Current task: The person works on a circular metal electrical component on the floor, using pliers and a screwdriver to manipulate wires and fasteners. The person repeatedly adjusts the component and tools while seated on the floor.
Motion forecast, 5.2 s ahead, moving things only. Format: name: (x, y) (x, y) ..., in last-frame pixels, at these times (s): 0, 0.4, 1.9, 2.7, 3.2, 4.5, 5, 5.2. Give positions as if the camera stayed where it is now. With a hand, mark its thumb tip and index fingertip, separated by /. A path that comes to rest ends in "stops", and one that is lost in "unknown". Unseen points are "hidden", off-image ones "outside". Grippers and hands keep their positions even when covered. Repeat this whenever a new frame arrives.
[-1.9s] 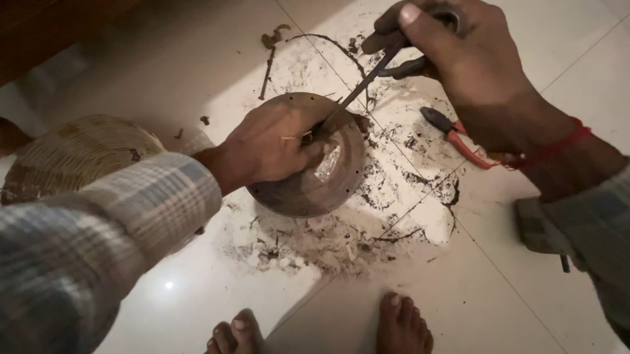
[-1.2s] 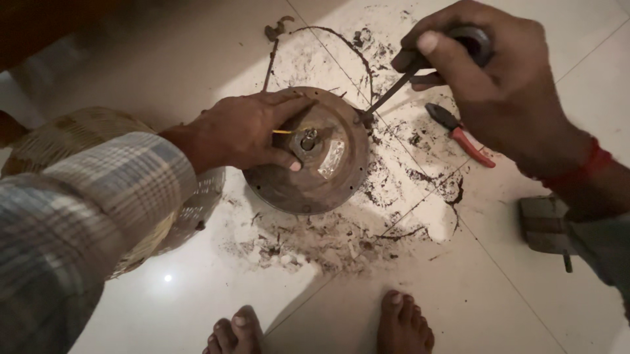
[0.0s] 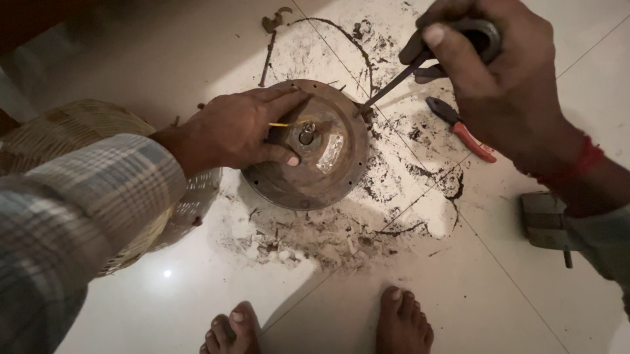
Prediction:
loop-handled metal screwdriver: (421, 61) (415, 57) (418, 69) (416, 57) (413, 52) (418, 69) (416, 68) (407, 66)
right hand: (437, 32)/(435, 27) (449, 59)/(438, 14) (448, 34)/(428, 28) (464, 32)/(420, 32) (458, 32)/(455, 37) (437, 29)/(440, 36) (452, 29)/(451, 50) (426, 26)/(426, 45)

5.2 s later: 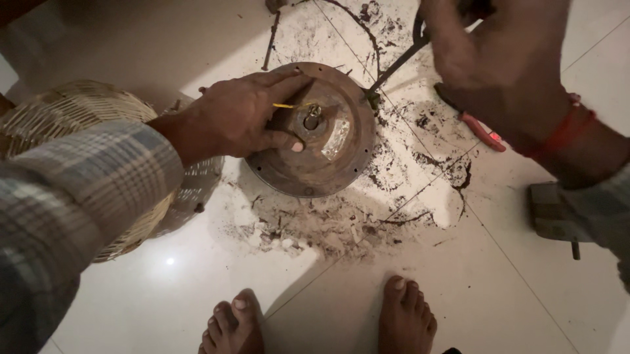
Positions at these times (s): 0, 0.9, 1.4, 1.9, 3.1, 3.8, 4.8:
loop-handled metal screwdriver: (419, 45) (405, 37) (418, 33) (419, 28) (430, 35) (395, 75) (448, 66)
right hand: (442, 0)/(440, 22) (447, 28)/(452, 17) (458, 8)/(459, 11) (439, 7)/(447, 10) (426, 59)/(437, 38) (459, 53)/(476, 23) (470, 74)/(493, 63)

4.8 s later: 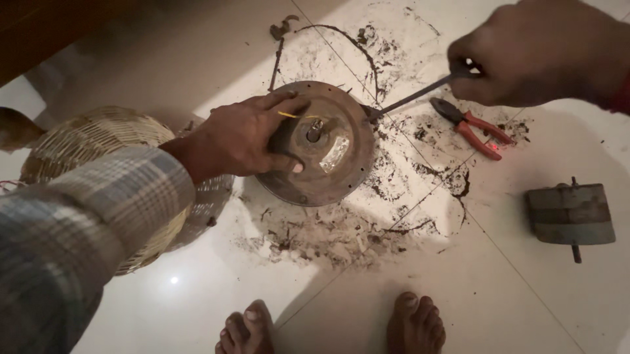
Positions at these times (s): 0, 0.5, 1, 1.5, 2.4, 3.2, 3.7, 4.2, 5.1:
round metal fan motor housing: (312, 144) (312, 142) (312, 144) (313, 146) (323, 133) stops
loop-handled metal screwdriver: (441, 83) (434, 78) (392, 87) (386, 89) (410, 36) (441, 69) (443, 72) (435, 78) (401, 106)
left hand: (295, 173)/(303, 98) (296, 176)/(301, 98) (323, 170)/(283, 111) (308, 201)/(304, 103) (323, 188)/(321, 83) (316, 192)/(313, 87) stops
right hand: (461, 90)/(483, 78) (444, 86)/(454, 93) (395, 98)/(416, 103) (388, 103)/(407, 106) (435, 31)/(440, 28) (454, 72)/(456, 55) (460, 69)/(460, 60) (447, 85)/(449, 72) (446, 110)/(430, 93)

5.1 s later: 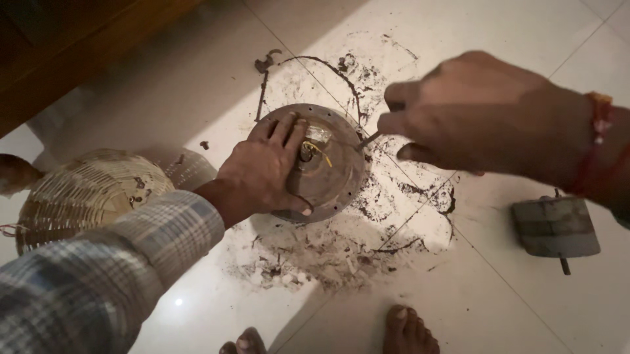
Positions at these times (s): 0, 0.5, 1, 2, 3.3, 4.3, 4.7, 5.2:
loop-handled metal screwdriver: (377, 135) (393, 130) (378, 137) (376, 136) (379, 124) (354, 134) (362, 128) (362, 128)
left hand: (305, 217)/(297, 121) (304, 217)/(297, 122) (304, 217)/(299, 119) (303, 218)/(298, 128) (299, 215)/(301, 125) (299, 199)/(280, 124) (310, 160)/(316, 138) (311, 164)/(309, 147)
right hand: (419, 138)/(403, 121) (420, 117)/(413, 124) (421, 117)/(429, 117) (428, 126)/(431, 115) (417, 120)/(427, 123) (370, 166)/(371, 156) (412, 146)/(425, 117) (437, 151)/(447, 134)

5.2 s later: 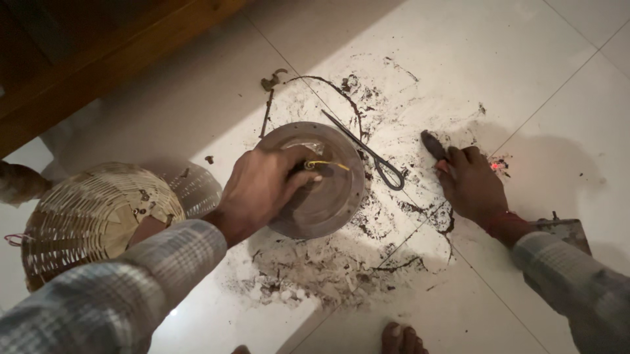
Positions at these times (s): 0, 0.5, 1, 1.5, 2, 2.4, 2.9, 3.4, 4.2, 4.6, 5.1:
red-handled pliers: (444, 162) (367, 165) (362, 150) (356, 180) (346, 182) (342, 185) (359, 192) (347, 191) (369, 186) (360, 195) (364, 195)
left hand: (314, 181)/(313, 165) (308, 177)/(320, 149) (311, 176)/(317, 154) (309, 177)/(313, 155) (279, 169)/(278, 142) (279, 168)/(277, 141) (303, 172)/(321, 155) (300, 180)/(315, 153) (302, 172)/(312, 154) (308, 174)/(313, 143) (322, 174)/(288, 163)
right hand: (438, 170)/(447, 154) (372, 186)/(366, 167) (364, 172)/(365, 143) (360, 199)/(362, 174) (347, 195)/(352, 179) (344, 194)/(353, 173) (360, 208)/(357, 210) (347, 205)/(354, 201) (363, 198)/(379, 220) (362, 215)/(372, 226) (364, 215)/(375, 230)

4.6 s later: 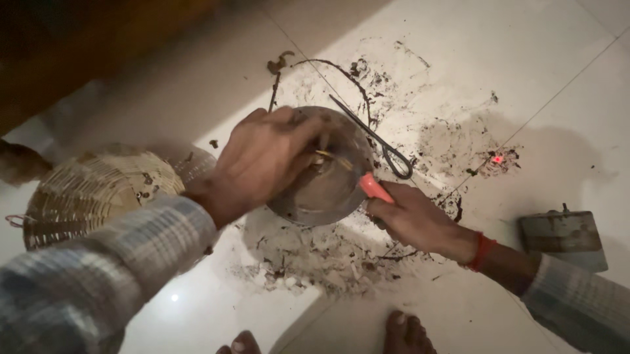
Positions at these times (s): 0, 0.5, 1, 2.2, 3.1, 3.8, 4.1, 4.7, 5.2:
round metal fan motor housing: (315, 165) (313, 164) (313, 164) (302, 132) (310, 155) (314, 165) (312, 168) (312, 172) (314, 152)
red-handled pliers: (369, 183) (373, 182) (375, 152) (432, 36) (399, 111) (387, 138) (365, 152) (368, 152) (444, 74)
left hand: (315, 160)/(321, 128) (329, 161)/(295, 149) (324, 150)/(298, 147) (313, 105)/(283, 100) (319, 147)/(295, 130) (333, 157)/(288, 149) (327, 145)/(298, 137) (286, 160)/(355, 129) (328, 127)/(343, 118)
right hand: (369, 204)/(378, 215) (371, 203)/(382, 219) (376, 180)/(380, 188) (403, 70)/(419, 74) (395, 143)/(414, 149) (383, 170)/(402, 165) (372, 177)/(379, 153) (369, 170)/(367, 147) (417, 101)/(415, 51)

